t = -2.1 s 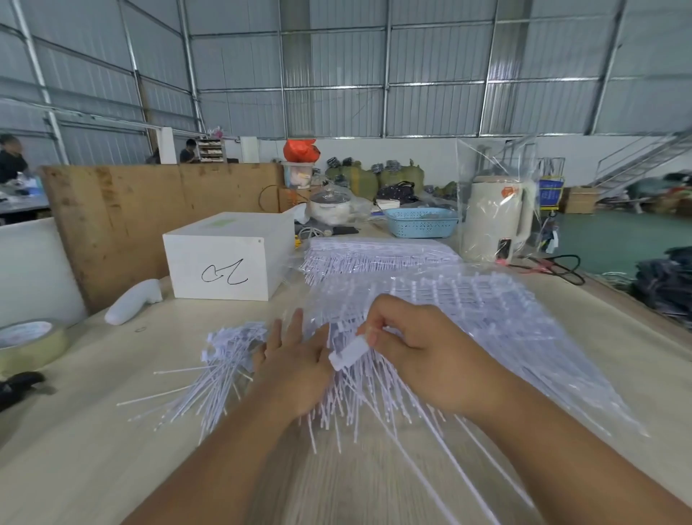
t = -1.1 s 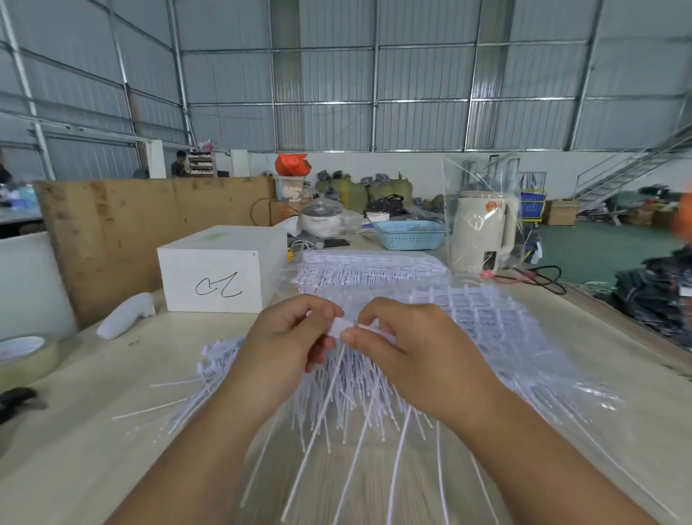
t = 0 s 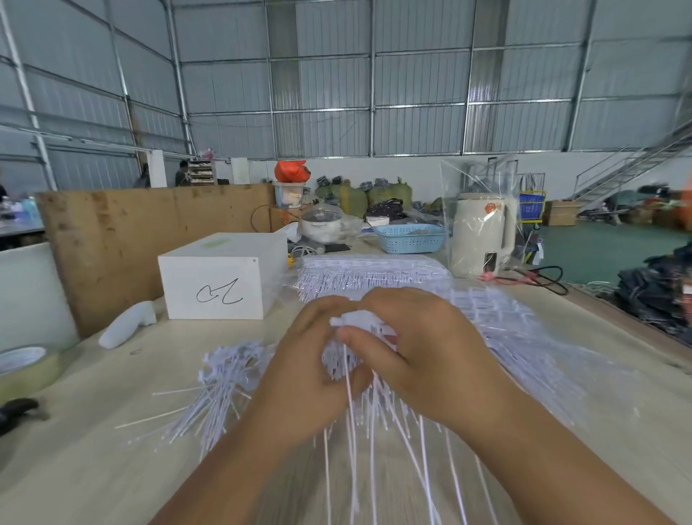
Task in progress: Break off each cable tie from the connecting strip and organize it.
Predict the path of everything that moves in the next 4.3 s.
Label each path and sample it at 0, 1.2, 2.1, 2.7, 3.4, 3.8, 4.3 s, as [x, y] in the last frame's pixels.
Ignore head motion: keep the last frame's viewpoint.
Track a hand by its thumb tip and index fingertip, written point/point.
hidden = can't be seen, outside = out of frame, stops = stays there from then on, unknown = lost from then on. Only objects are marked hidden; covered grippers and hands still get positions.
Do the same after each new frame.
strip of white cable ties: [363, 324] [344, 326] [356, 310] [367, 315] [384, 346] [374, 337] [384, 355]
left hand: [367, 366]/[378, 318] [361, 348]/[370, 313] [314, 322]/[327, 307] [348, 337]/[358, 337] [363, 335]/[362, 321] [366, 332]/[360, 348] [376, 348]/[378, 363]
right hand: [341, 327]/[357, 329] [323, 329]/[319, 317] [400, 316]/[401, 324] [363, 292]/[377, 292] [388, 317]/[391, 336] [399, 312]/[389, 321] [380, 361]/[375, 369]

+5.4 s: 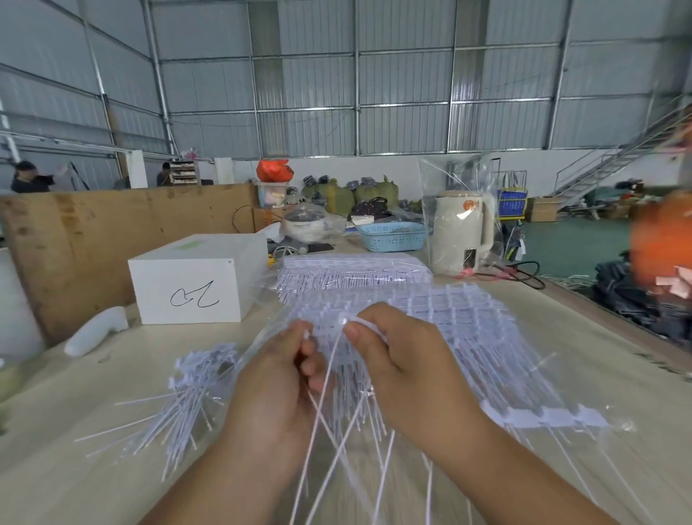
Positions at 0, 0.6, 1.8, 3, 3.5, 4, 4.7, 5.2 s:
strip of white cable ties: [362, 325] [368, 357] [374, 361] [373, 359] [363, 355] [380, 364] [361, 326] [374, 303]
bunch of white cable ties: [317, 403] [319, 409] [309, 422] [319, 418] [309, 412] [318, 413] [315, 413] [300, 403]
left hand: [303, 319]/[310, 330] [362, 330]/[370, 360] [354, 361]/[360, 360] [358, 360]/[374, 359] [360, 346]/[347, 356] [359, 373]/[370, 357] [322, 316]/[335, 313] [311, 317]/[319, 313]
right hand: [346, 322]/[358, 347] [347, 349]/[349, 323] [350, 364]/[370, 379] [350, 365]/[366, 371] [348, 366]/[367, 388] [375, 374]/[389, 388] [350, 326]/[345, 346] [366, 305]/[384, 337]

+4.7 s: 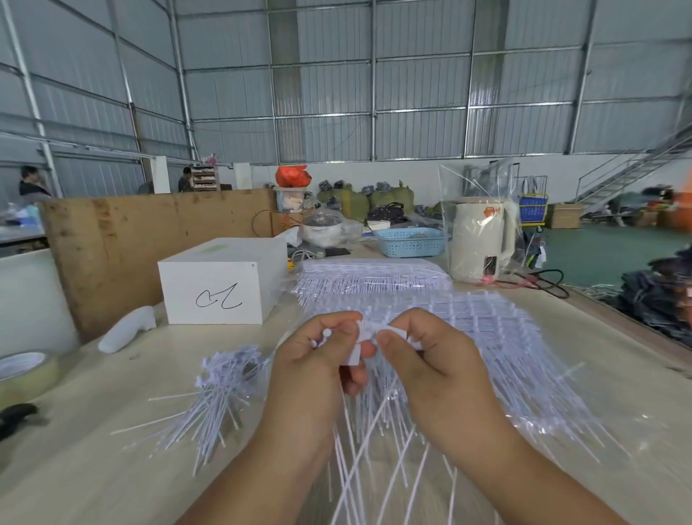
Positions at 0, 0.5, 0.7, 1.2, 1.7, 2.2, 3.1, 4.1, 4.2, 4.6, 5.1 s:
strip of white cable ties: [389, 332] [404, 310] [391, 339] [390, 372] [387, 349] [375, 349] [377, 355] [414, 293] [378, 319] [391, 363] [391, 370]
bunch of white cable ties: [344, 417] [328, 406] [342, 414] [332, 443] [330, 423] [297, 416] [323, 417] [296, 415] [309, 416] [339, 416] [329, 413]
left hand: [350, 322]/[364, 319] [339, 322]/[347, 318] [368, 348]/[380, 345] [377, 344]/[379, 357] [355, 333]/[359, 333] [307, 327]/[308, 323] [369, 347]/[350, 346] [302, 322]/[287, 329] [323, 324]/[309, 327] [381, 335]/[370, 351] [375, 368]/[359, 351]
right hand: [378, 332]/[375, 352] [397, 311]/[414, 344] [373, 342]/[389, 364] [358, 386]/[377, 373] [368, 351]/[395, 368] [351, 349]/[369, 361] [361, 367]/[392, 381] [414, 299]/[417, 333] [381, 317]/[389, 348] [367, 367]/[382, 354] [367, 373]/[373, 365]

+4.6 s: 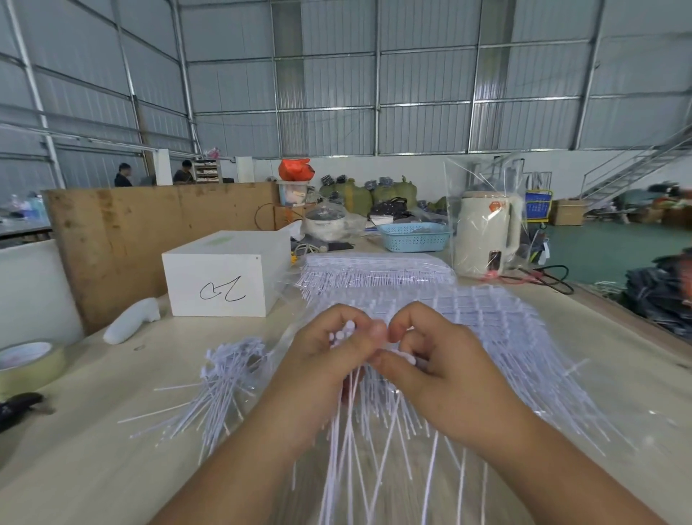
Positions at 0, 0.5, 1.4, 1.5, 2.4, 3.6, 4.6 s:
strip of white cable ties: [400, 354] [399, 361] [401, 355] [398, 364] [436, 286] [403, 347] [408, 320]
bunch of white cable ties: [348, 406] [336, 403] [330, 409] [332, 411] [313, 389] [342, 395] [302, 388]
left hand: [390, 325]/[378, 342] [382, 359]/[366, 342] [373, 365]/[366, 357] [374, 363]/[369, 358] [333, 312]/[324, 310] [383, 343]/[367, 344] [316, 307]/[306, 313]
right hand: [376, 357]/[390, 345] [374, 364]/[381, 356] [396, 361]/[412, 379] [401, 372]/[412, 392] [429, 289]/[427, 321] [384, 355]/[409, 372] [395, 323]/[399, 345]

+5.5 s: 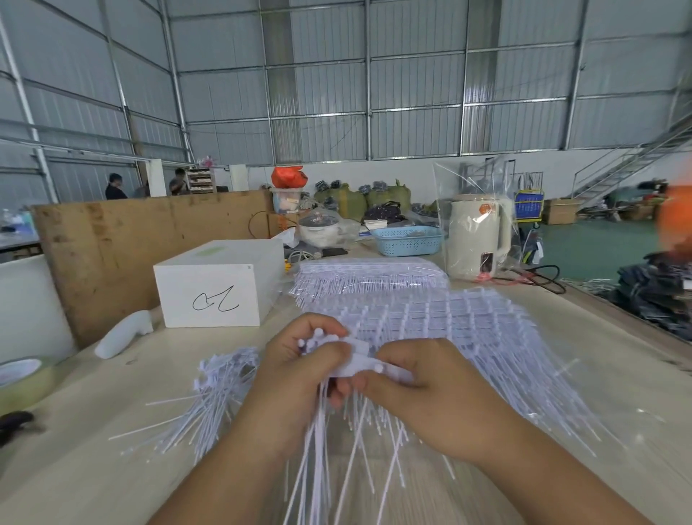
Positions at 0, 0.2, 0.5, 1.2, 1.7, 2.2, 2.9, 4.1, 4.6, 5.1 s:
strip of white cable ties: [383, 368] [385, 367] [385, 355] [389, 331] [393, 361] [390, 358] [377, 351] [385, 340] hidden hidden
bunch of white cable ties: [322, 409] [322, 407] [323, 402] [305, 390] [344, 406] [337, 410] [323, 409] [357, 403] [321, 407] [306, 368]
left hand: [350, 355]/[348, 344] [356, 363]/[353, 345] [365, 354]/[347, 332] [323, 318]/[304, 314] [377, 367]/[376, 346] [355, 356]/[351, 332] [349, 337]/[336, 321] [386, 361]/[373, 340] [348, 348]/[329, 312] [327, 333]/[279, 285]
right hand: [355, 374]/[381, 394] [362, 372]/[384, 398] [363, 362]/[379, 384] [363, 333]/[382, 359] [358, 380]/[376, 357] [355, 382]/[364, 327] [355, 355]/[373, 378] [368, 336]/[375, 356] [436, 326]/[404, 320] [300, 400]/[305, 414]

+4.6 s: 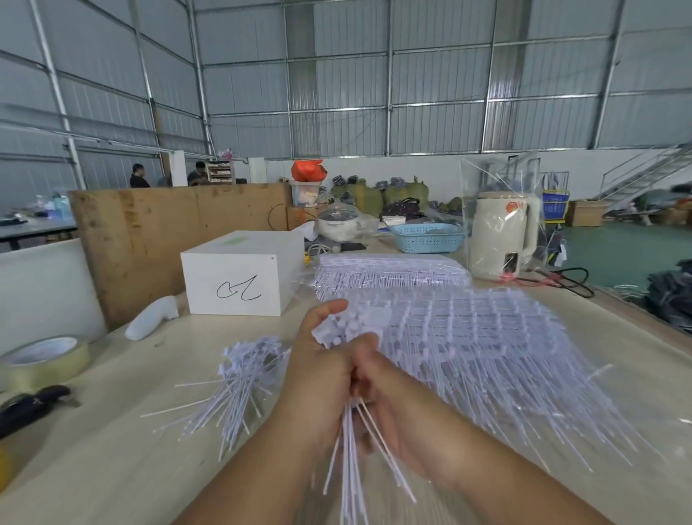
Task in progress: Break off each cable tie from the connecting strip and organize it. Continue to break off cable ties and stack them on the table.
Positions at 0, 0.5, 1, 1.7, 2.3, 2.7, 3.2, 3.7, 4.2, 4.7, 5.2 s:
bunch of white cable ties: [353, 398] [338, 359] [258, 333] [269, 345] [239, 367] stops
strip of white cable ties: hidden hidden hidden hidden [339, 358] [335, 359] [338, 367] [355, 394] [371, 345] [358, 332] [393, 366]
left hand: [377, 341]/[358, 305] [355, 326]/[308, 276] [267, 318]/[276, 331] [268, 339]/[264, 328] [326, 357]/[323, 353] [317, 358]/[330, 340] [320, 357]/[344, 347] [322, 368]/[329, 353] [327, 369]/[330, 352] [312, 348]/[318, 353] [391, 357]/[383, 382]
right hand: [470, 324]/[436, 316] [328, 390]/[336, 404] [267, 385]/[258, 385] [310, 351]/[306, 363] [360, 371]/[346, 361] [343, 350]/[336, 350] [343, 354]/[335, 362] [371, 371]/[361, 380] [385, 331]/[381, 350] [379, 334]/[381, 347] [374, 368]/[379, 378]

